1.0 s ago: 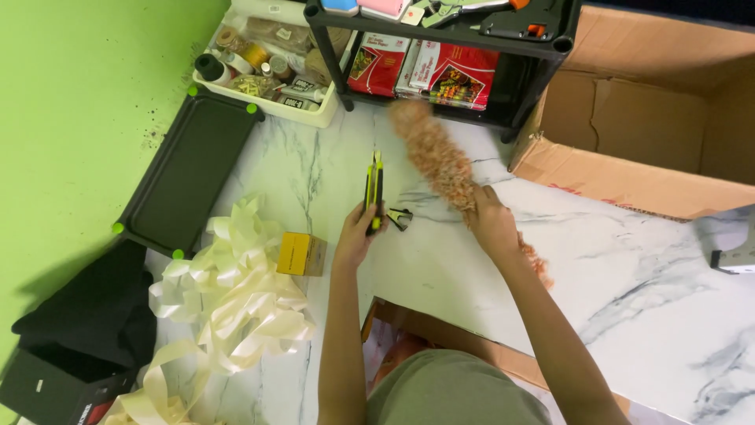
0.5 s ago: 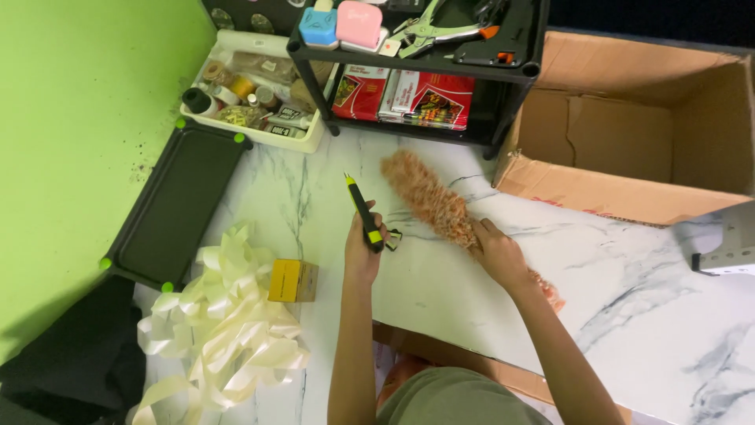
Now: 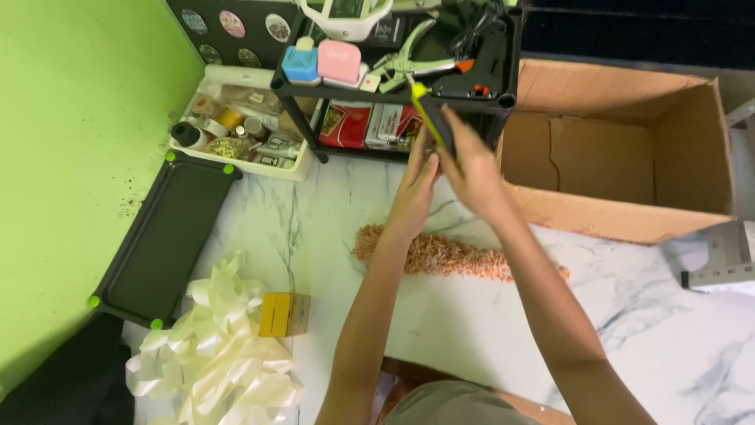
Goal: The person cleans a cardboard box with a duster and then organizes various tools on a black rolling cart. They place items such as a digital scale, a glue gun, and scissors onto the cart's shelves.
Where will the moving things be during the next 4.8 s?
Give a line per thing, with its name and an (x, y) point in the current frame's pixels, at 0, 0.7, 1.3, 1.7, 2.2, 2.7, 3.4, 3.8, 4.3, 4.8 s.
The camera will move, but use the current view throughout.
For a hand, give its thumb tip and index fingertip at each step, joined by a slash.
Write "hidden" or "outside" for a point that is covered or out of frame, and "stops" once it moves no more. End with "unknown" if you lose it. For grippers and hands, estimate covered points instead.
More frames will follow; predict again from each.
black and yellow utility knife: (433, 119) (395, 60) (402, 49) stops
small black metal clip: (377, 271) (377, 271) (366, 268) (364, 254) (368, 236) (424, 48) hidden hidden hidden hidden
left hand: (428, 159)/(425, 134) (401, 208)/(418, 199) (366, 263)/(344, 244) (378, 262)/(361, 243) (356, 234)/(366, 218) (439, 52)/(433, 29) (433, 31)/(420, 17) (417, 23)/(407, 14) (408, 25)/(398, 23) (413, 31)/(410, 26)
right hand: (441, 150)/(449, 107) (406, 77)/(397, 45) (445, 275)/(429, 226) (464, 276)/(452, 244) (469, 277)/(451, 245) (466, 279)/(444, 252) stops

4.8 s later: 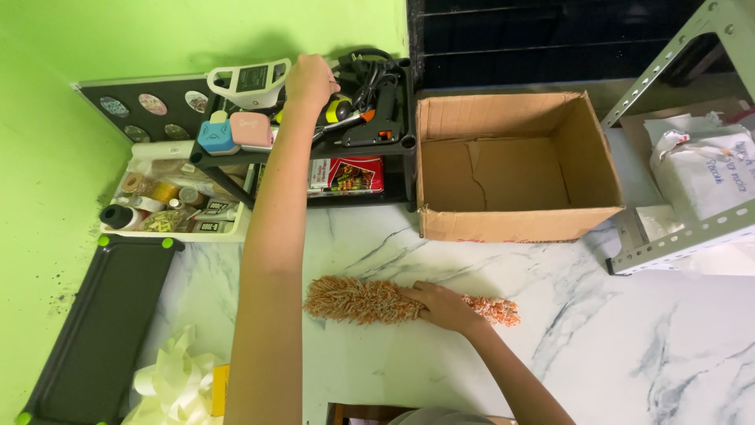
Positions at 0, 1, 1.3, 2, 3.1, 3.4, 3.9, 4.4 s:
orange fluffy duster: (409, 303) (417, 275) (404, 262) (423, 424) outside (467, 389) outside outside
left hand: (336, 88)/(332, 84) (334, 176)/(337, 169) (319, 322)/(321, 314) outside outside outside outside outside
right hand: (426, 311)/(398, 288) (417, 283)/(406, 268) (410, 271)/(397, 252) (423, 418)/(394, 421) outside/(458, 422) (466, 396)/(443, 373) outside outside

